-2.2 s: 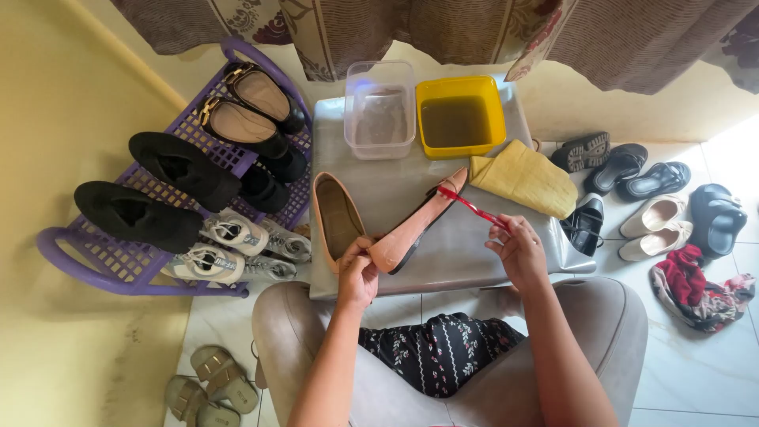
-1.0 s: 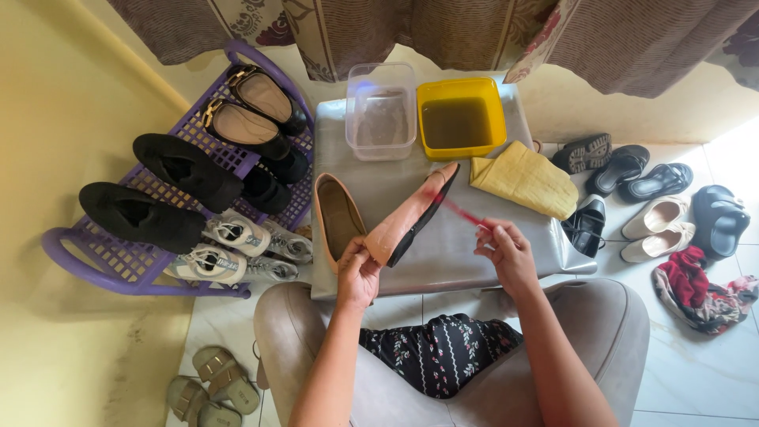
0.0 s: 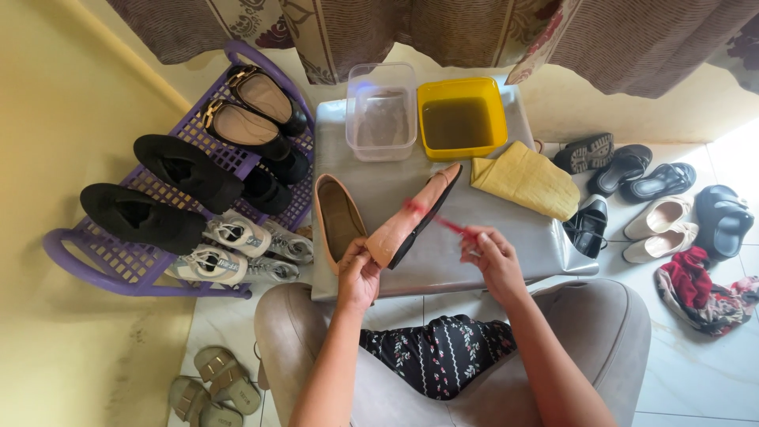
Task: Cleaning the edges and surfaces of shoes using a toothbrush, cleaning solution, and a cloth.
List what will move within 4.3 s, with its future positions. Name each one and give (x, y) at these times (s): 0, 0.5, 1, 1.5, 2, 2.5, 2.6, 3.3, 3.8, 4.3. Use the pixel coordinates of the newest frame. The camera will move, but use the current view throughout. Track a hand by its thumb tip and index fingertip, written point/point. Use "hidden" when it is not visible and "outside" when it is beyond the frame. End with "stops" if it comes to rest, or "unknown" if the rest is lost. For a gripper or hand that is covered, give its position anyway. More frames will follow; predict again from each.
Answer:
red toothbrush: (448, 224) (454, 218) (433, 245) (468, 206) (466, 234) (441, 243) (444, 234) (460, 219) (467, 214) (447, 237)
right hand: (483, 235)/(469, 229) (491, 232)/(479, 223) (464, 262)/(452, 247) (488, 235)/(485, 222) (512, 244)/(496, 240) (489, 246)/(475, 248) (491, 243)/(478, 241) (496, 232)/(482, 234) (507, 227)/(490, 231) (496, 236)/(479, 242)

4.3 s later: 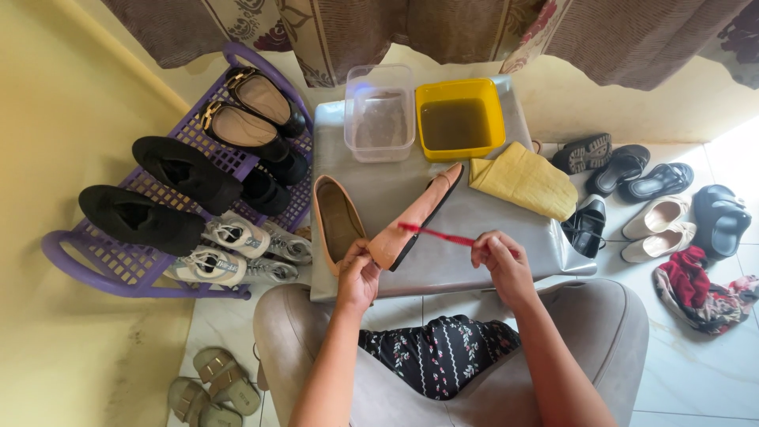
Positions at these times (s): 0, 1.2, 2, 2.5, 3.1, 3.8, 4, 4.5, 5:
red toothbrush: (446, 237) (442, 242) (466, 213) (469, 209) (476, 208) (449, 140) (425, 127) (395, 143) (392, 143)
right hand: (494, 237)/(478, 243) (488, 241)/(472, 253) (504, 229)/(488, 234) (508, 228)/(490, 232) (529, 237)/(507, 226) (502, 149)/(484, 145) (472, 126)/(454, 122) (416, 134)/(413, 136) (428, 123)/(432, 123)

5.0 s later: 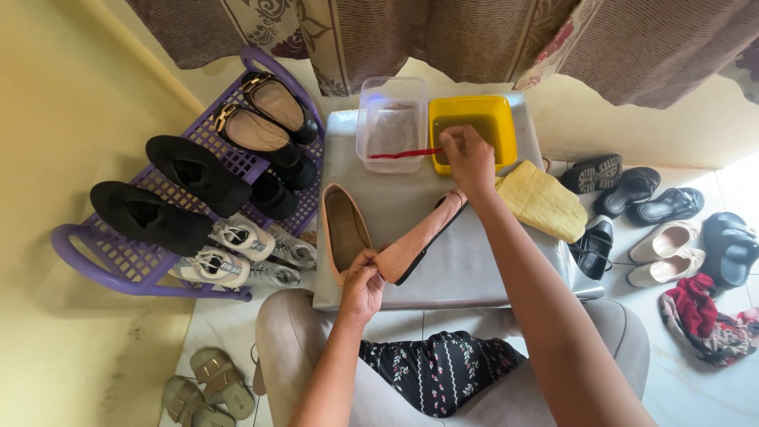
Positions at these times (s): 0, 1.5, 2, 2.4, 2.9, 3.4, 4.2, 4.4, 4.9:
peach ballet flat: (419, 238) (431, 245) (425, 251) (425, 251) (453, 225) (458, 223) (444, 233) (438, 242) (431, 239)
yellow cloth: (541, 202) (531, 221) (517, 229) (479, 240) (444, 262) (443, 261) (437, 267) (477, 272) (503, 246)
left hand: (376, 265)/(377, 254) (387, 276)/(386, 271) (384, 275)/(380, 270) (393, 272)/(390, 268) (393, 269)/(391, 266) (400, 271)/(400, 271) (396, 269)/(395, 264) stops
right hand: (443, 136)/(447, 136) (480, 188)/(490, 184) (474, 212)/(477, 213) (438, 237)/(440, 233) (409, 282)/(411, 285) (404, 280)/(424, 259) (429, 287)/(415, 284) (495, 256)/(493, 241) (452, 229)/(449, 220)

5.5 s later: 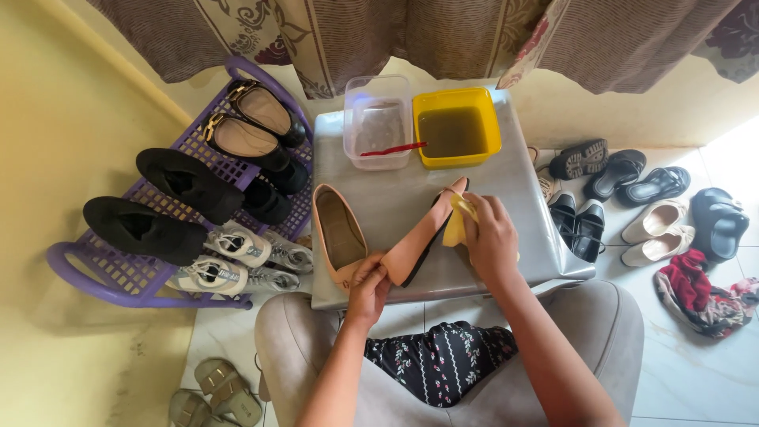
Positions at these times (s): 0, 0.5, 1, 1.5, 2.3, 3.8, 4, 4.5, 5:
yellow cloth: (465, 222) (485, 262) (433, 275) (463, 271) (479, 245) (515, 219) stops
left hand: (385, 265)/(389, 258) (386, 266)/(391, 259) (394, 268)/(399, 261) (388, 269)/(397, 275) (383, 277)/(371, 285) (412, 287)/(399, 291) (414, 289)/(402, 288) (394, 277)/(405, 257) (391, 279)/(413, 254)
right hand: (464, 211)/(465, 200) (433, 243)/(435, 237) (428, 269)/(424, 248) (459, 246)/(455, 230) (477, 215)/(476, 205) (481, 241)/(477, 207) (486, 234)/(491, 204) (472, 233)/(474, 227) (466, 225)/(470, 223)

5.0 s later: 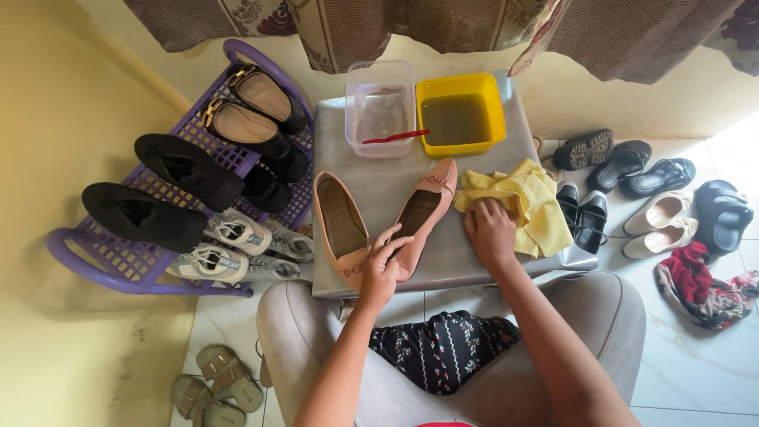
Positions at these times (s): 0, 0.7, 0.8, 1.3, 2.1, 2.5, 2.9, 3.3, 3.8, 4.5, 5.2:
peach ballet flat: (344, 229) (344, 229) (344, 229) (344, 229) (344, 229) (344, 229) (344, 229) (344, 229) (341, 232) (339, 224) (327, 234)
red toothbrush: (396, 138) (396, 138) (396, 138) (396, 138) (396, 138) (396, 138) (396, 138) (396, 138) (394, 134) (412, 124) (423, 134)
yellow cloth: (517, 205) (500, 212) (497, 215) (487, 209) (510, 195) (505, 188) (509, 191) (511, 195) (519, 192) stops
left hand: (392, 266)/(414, 241) (404, 268)/(424, 240) (406, 269)/(425, 241) (398, 259)/(399, 226) (421, 264)/(419, 236) (421, 262)/(420, 236) (421, 264)/(419, 237) (426, 272)/(422, 243) (374, 241)/(368, 244) (372, 261)/(365, 216) (368, 238)/(355, 227)
right hand: (468, 212)/(473, 210) (438, 221)/(439, 223) (435, 228)/(438, 231) (516, 195)/(514, 194) (515, 204)/(529, 187) (506, 195)/(519, 172) (475, 192)/(497, 163) (477, 171)/(490, 164) (413, 133)/(418, 122) (438, 143)/(431, 130) (449, 157)/(439, 141)

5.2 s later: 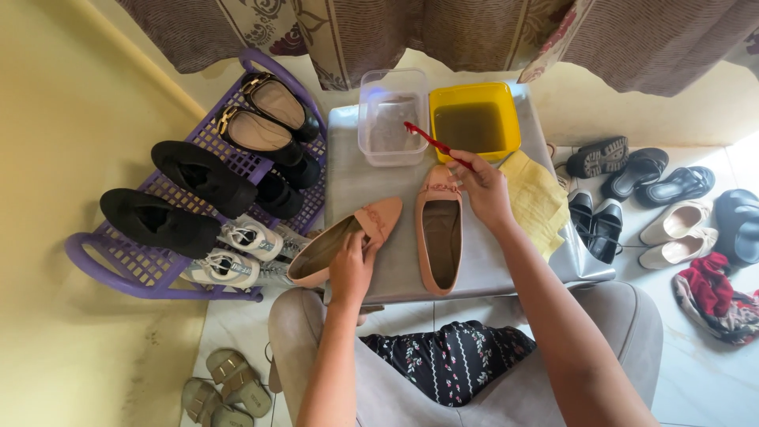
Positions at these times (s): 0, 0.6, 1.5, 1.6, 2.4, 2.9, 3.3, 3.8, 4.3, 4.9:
peach ballet flat: (440, 230) (438, 230) (303, 219) (286, 216) (353, 236) (413, 243) (395, 226) (395, 218) (398, 221) (393, 225)
peach ballet flat: (345, 244) (372, 259) (372, 259) (372, 259) (372, 259) (453, 268) (449, 257) (449, 257) (463, 253) (466, 252)
red toothbrush: (439, 146) (439, 147) (430, 137) (428, 141) (423, 139) (423, 141) (424, 140) (427, 135) (423, 142) (418, 135)
left hand: (381, 247)/(368, 237) (458, 296)/(436, 259) (290, 288)/(280, 287) (278, 280)/(267, 280) (340, 295)/(329, 291) (399, 305)/(387, 292) (377, 285)/(370, 275) (412, 292)/(410, 269) (399, 270)/(386, 264) (370, 261)/(370, 279)
right hand: (462, 168)/(453, 153) (457, 173)/(450, 153) (440, 171)/(439, 150) (437, 174)/(437, 151) (435, 170)/(433, 148) (436, 169)/(432, 147) (444, 159)/(434, 146) (446, 161)/(435, 145) (435, 165)/(428, 150) (433, 142)/(421, 135)

